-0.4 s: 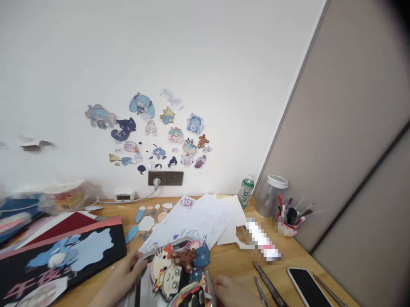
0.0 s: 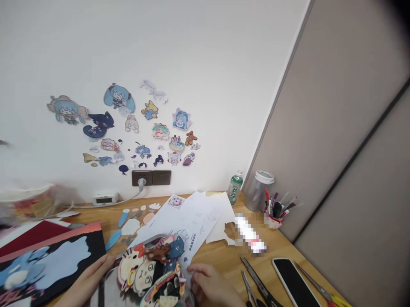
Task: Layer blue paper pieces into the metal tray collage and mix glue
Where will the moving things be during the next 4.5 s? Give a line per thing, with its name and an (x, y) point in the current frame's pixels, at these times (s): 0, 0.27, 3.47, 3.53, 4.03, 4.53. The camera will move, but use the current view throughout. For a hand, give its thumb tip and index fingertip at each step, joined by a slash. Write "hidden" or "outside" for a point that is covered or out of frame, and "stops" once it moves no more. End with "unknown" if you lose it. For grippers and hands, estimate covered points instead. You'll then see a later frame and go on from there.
metal tray of cartoon cutouts: (149, 280) (145, 284) hidden hidden (133, 247) (154, 238)
yellow paper sheet with cut edge: (215, 194) hidden (187, 251) (185, 258) (153, 297) (153, 297)
stack of white printed papers: (183, 224) (183, 224) (167, 297) (167, 301) outside outside
left hand: (122, 256)/(120, 259) (118, 252)/(110, 262) unknown
right hand: (191, 274)/(186, 272) (200, 260)/(198, 250) (204, 260)/(192, 253) (198, 274)/(186, 264) (194, 240)/(189, 254) (199, 236)/(188, 237)

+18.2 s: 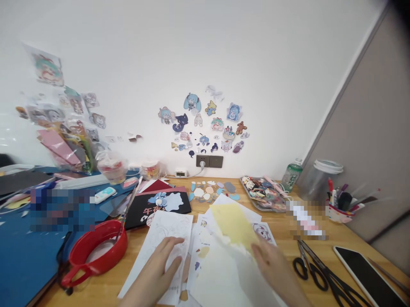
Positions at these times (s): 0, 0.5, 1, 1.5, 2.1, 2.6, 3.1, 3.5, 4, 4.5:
yellow paper sheet with cut edge: (236, 226) (220, 186) (222, 188) (226, 190) (210, 183) (211, 181) (229, 173) (225, 175) (232, 174) (213, 189)
white sheet with line drawing: (161, 256) (166, 230) stops
left hand: (179, 255)/(185, 241) (201, 187)/(199, 190) (189, 191)/(189, 190) (192, 207)/(198, 209) (205, 188)/(205, 188) (206, 192)/(205, 204) (194, 205)/(194, 215) (191, 210)/(196, 212) (193, 189)/(191, 182) (197, 184)/(197, 183)
right hand: (252, 245)/(245, 232) (226, 189)/(223, 183) (226, 185)/(224, 181) (228, 187)/(227, 182) (218, 191)/(206, 179) (222, 189)/(209, 177) (238, 186)/(231, 169) (237, 186)/(228, 170) (233, 179)/(231, 175) (220, 190)/(215, 185)

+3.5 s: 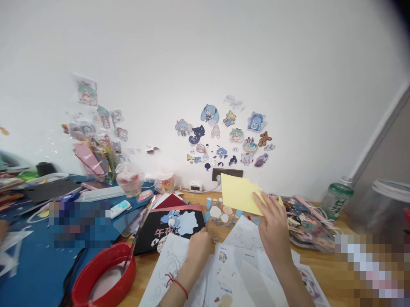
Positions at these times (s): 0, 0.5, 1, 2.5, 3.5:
yellow paper sheet with cut edge: (248, 195) (257, 196) (235, 215) (264, 239) (258, 230)
left hand: (207, 237)/(212, 240) (211, 213)/(207, 203) (217, 213)/(216, 209) (206, 226)/(213, 227) (258, 256)/(254, 263)
right hand: (267, 215)/(254, 193) (262, 207)/(258, 199) (249, 225)/(239, 214) (269, 217)/(263, 218) (265, 212)/(260, 204)

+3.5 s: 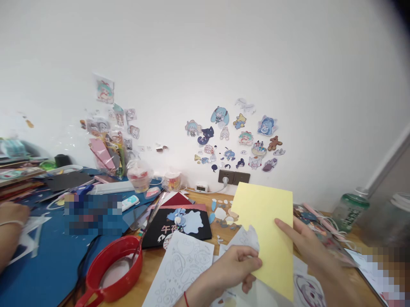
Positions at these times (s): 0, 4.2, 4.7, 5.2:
yellow paper sheet with cut edge: (266, 235) (264, 260) stops
left hand: (266, 261)/(261, 267) outside outside outside

